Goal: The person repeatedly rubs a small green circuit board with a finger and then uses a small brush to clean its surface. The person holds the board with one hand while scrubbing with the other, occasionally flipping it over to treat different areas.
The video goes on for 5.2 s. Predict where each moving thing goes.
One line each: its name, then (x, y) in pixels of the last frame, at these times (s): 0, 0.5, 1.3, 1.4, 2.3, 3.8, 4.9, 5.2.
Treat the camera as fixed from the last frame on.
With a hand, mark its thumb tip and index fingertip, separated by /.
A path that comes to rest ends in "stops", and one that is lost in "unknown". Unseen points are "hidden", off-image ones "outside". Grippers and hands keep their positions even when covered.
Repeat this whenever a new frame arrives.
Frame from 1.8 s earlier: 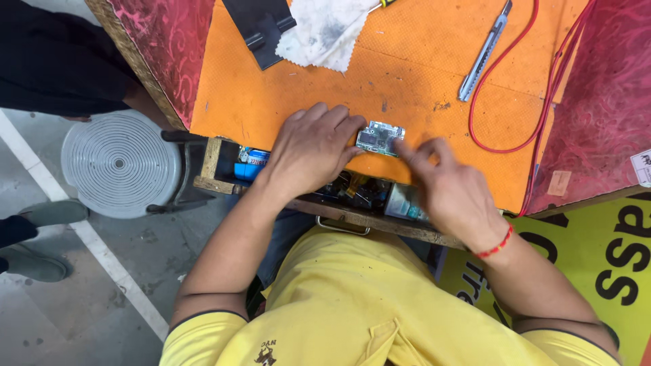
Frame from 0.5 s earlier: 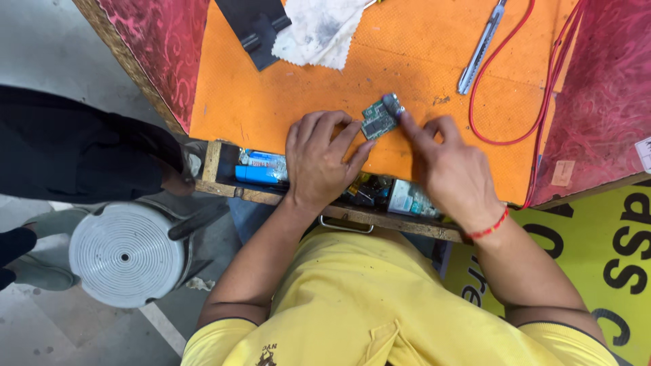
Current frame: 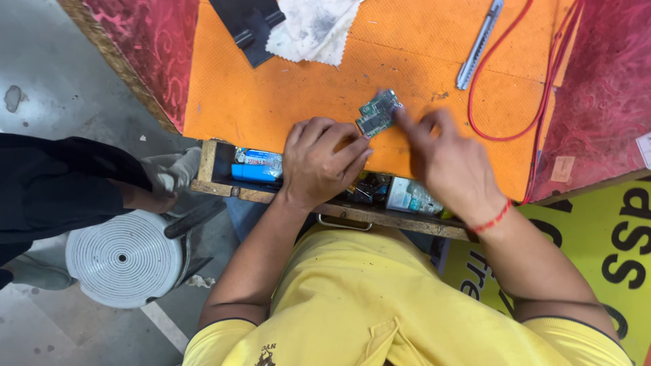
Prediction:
purple toothbrush: (395, 107) (377, 138) (400, 104) (405, 104) (384, 123) (392, 115) (389, 118) (369, 133)
left hand: (368, 150)/(365, 145) (367, 148)/(365, 141) (368, 146)/(357, 122) (366, 146)/(354, 126) (368, 148)/(364, 142) (364, 149)/(359, 145) stops
right hand: (418, 152)/(402, 114) (407, 172)/(380, 138) (421, 152)/(411, 109) (418, 151)/(411, 110) (413, 160)/(388, 122) (416, 157)/(399, 119) (413, 158)/(391, 121) (401, 171)/(378, 133)

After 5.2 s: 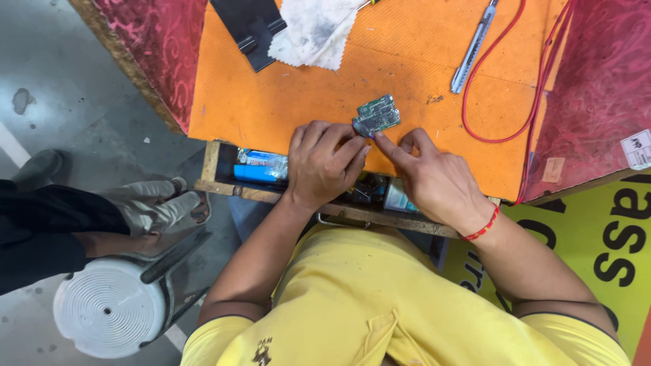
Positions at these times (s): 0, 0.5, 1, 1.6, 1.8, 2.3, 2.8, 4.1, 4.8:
purple toothbrush: (370, 134) (370, 135) (370, 129) (387, 108) (386, 112) (394, 109) (392, 121) (374, 127) (373, 129)
left hand: (366, 148)/(360, 146) (367, 148)/(362, 143) (366, 148)/(361, 143) (364, 146)/(356, 123) (364, 138)/(353, 114) (359, 136)/(351, 112) (360, 132)/(352, 111) (364, 147)/(361, 134) (368, 147)/(364, 136)
right hand: (402, 171)/(379, 134) (404, 169)/(375, 130) (400, 165)/(376, 127) (412, 149)/(396, 115) (408, 151)/(393, 117) (416, 148)/(401, 113) (415, 162)/(395, 123) (404, 160)/(381, 125) (401, 163)/(380, 129)

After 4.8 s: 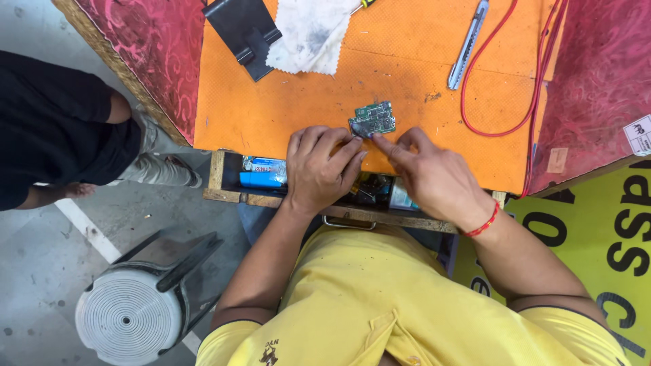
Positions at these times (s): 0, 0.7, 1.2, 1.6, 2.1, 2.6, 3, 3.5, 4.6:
purple toothbrush: (368, 134) (381, 118) (382, 117) (387, 107) (386, 100) (376, 104) (366, 129) (364, 127) (366, 117)
right hand: (398, 166)/(375, 134) (408, 150)/(385, 113) (413, 154)/(385, 111) (415, 148)/(390, 107) (415, 143)/(395, 106) (404, 144)/(386, 109) (395, 160)/(373, 125) (395, 161)/(369, 124) (395, 152)/(375, 119)

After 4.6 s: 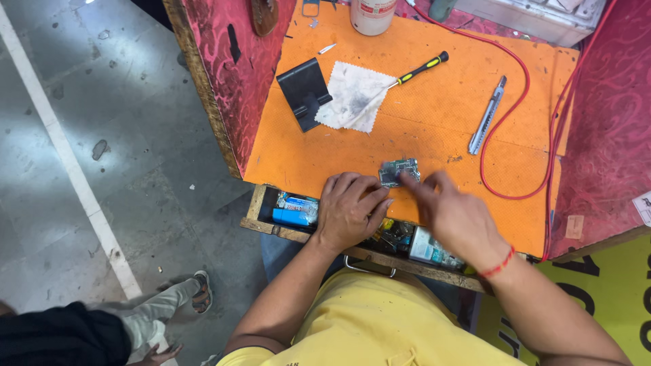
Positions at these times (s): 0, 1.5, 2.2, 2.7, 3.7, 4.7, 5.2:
purple toothbrush: (398, 174) (409, 169) (392, 183) (389, 185) (389, 189) (405, 183) (413, 175)
right hand: (421, 207)/(406, 176) (430, 201)/(416, 174) (423, 223)/(399, 182) (420, 215)/(398, 182) (419, 216)/(396, 187) (436, 215)/(411, 185) (436, 206)/(419, 176)

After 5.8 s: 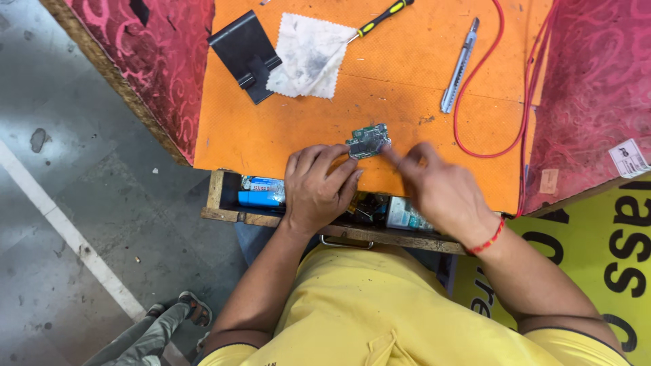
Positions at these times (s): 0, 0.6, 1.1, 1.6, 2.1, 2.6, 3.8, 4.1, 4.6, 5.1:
purple toothbrush: (381, 147) (381, 140) (372, 134) (376, 131) (382, 127) (375, 162) (333, 151) (360, 172) (341, 151) (346, 169)
left hand: (359, 170)/(353, 161) (358, 170)/(353, 165) (357, 171)/(353, 166) (358, 171)/(352, 166) (359, 171)/(351, 167) (381, 180)/(368, 159) (320, 177)/(328, 152) (346, 191)/(357, 167) (331, 180)/(334, 160) (334, 195)/(340, 175)
right hand: (407, 180)/(385, 145) (409, 173)/(387, 145) (400, 169)/(378, 140) (404, 163)/(383, 133) (410, 159)/(390, 131) (384, 179)/(380, 142) (388, 154)/(385, 122) (378, 167)/(364, 153) (377, 158)/(376, 121) (382, 163)/(378, 123)

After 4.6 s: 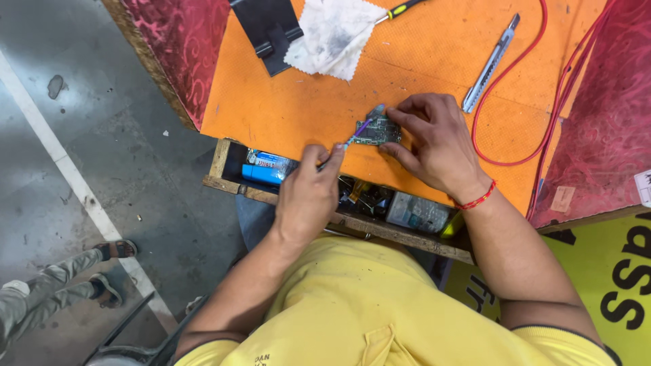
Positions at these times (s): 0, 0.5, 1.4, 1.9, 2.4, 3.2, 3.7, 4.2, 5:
purple toothbrush: (349, 141) (352, 160) (353, 150) (355, 153) (372, 160) (351, 160) (354, 156) (355, 163) (360, 159)
left hand: (335, 169)/(340, 149) (336, 185)/(344, 165) (335, 182)/(345, 160) (334, 183)/(346, 160) (351, 182)/(360, 166) (329, 184)/(339, 167) (338, 182)/(347, 163) (335, 182)/(348, 166) (334, 188)/(348, 166)
right hand: (384, 152)/(389, 115) (389, 158)/(390, 117) (392, 151)/(396, 117) (394, 152)/(395, 119) (394, 152)/(399, 115) (396, 154)/(396, 120) (398, 156)/(399, 118) (402, 155)/(398, 118) (393, 148)/(401, 111)

